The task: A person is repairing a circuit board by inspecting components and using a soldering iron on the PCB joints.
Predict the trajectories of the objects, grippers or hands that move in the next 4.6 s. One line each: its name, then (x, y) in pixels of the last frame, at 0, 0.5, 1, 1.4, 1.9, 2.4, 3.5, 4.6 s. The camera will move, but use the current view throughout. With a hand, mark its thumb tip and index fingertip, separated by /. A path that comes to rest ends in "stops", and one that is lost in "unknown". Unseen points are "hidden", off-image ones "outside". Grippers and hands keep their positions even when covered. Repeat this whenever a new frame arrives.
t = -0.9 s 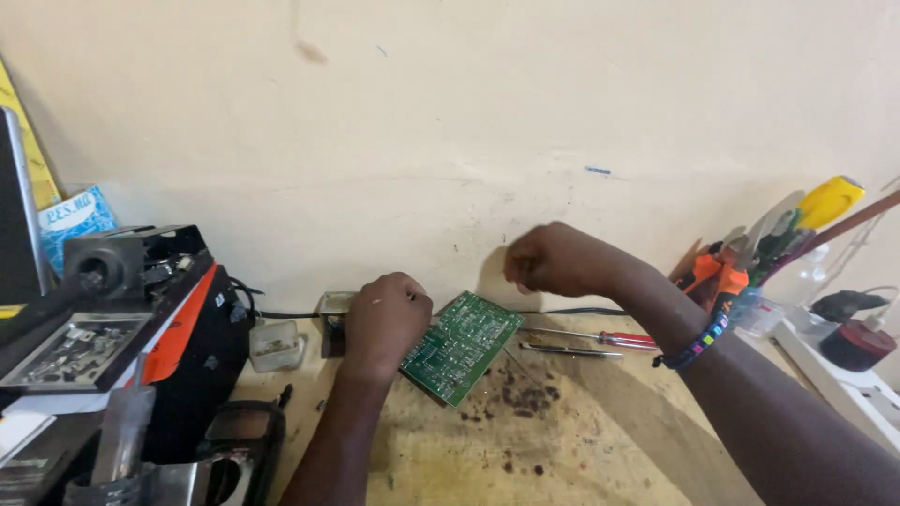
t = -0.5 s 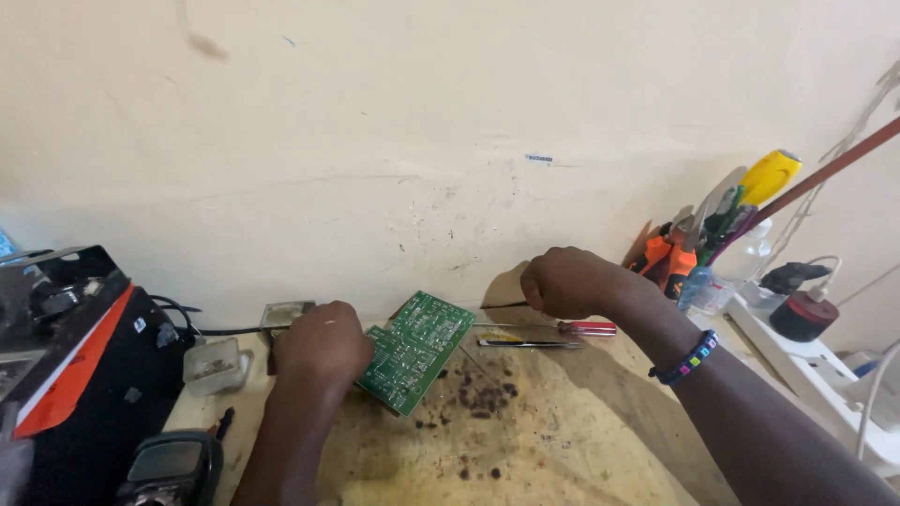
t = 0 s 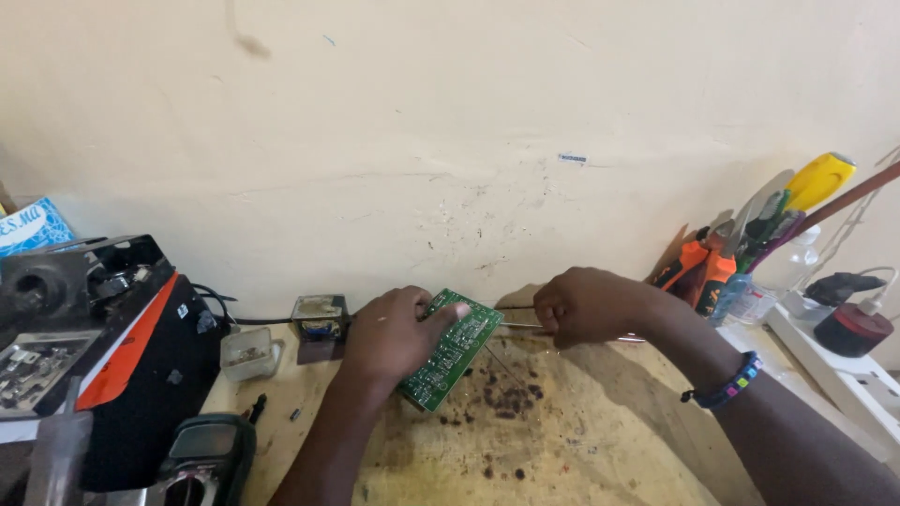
metal tweezers: (543, 335) (530, 288) (533, 370) (548, 400) (542, 327) (505, 282) hidden (553, 278)
left hand: (461, 303)/(430, 304) (481, 355)/(465, 301) (478, 354)/(463, 299) (477, 352)/(460, 295) (474, 348)/(458, 295) (470, 344)/(455, 295) (475, 347)/(462, 295) (476, 351)/(467, 299)
right hand: (556, 341)/(549, 332) (530, 279)/(517, 278) (512, 316)/(505, 307) (568, 376)/(532, 378) (530, 323)/(519, 325) (516, 289)/(500, 281) (491, 303)/(484, 297) (488, 305)/(481, 300)

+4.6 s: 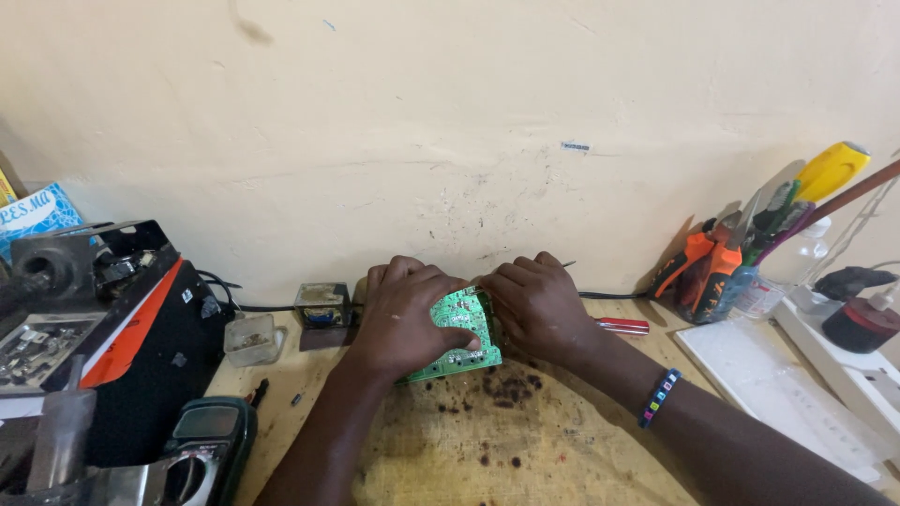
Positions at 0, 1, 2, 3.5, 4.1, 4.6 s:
green and tan circuit board: (446, 335) (443, 331) (437, 312) (443, 340) (458, 369) (443, 385)
metal tweezers: (554, 268) (529, 255) (519, 289) (509, 315) (506, 313) hidden
left hand: (476, 340)/(468, 288) (466, 337)/(457, 280) (442, 267)/(416, 250) (407, 314)/(412, 271) (421, 310)/(453, 300) (431, 321)/(449, 319)
right hand: (488, 295)/(482, 289) (533, 261)/(520, 256) (488, 305)/(483, 299) (504, 335)/(500, 332) (509, 322)/(498, 323) (388, 373)/(381, 372)

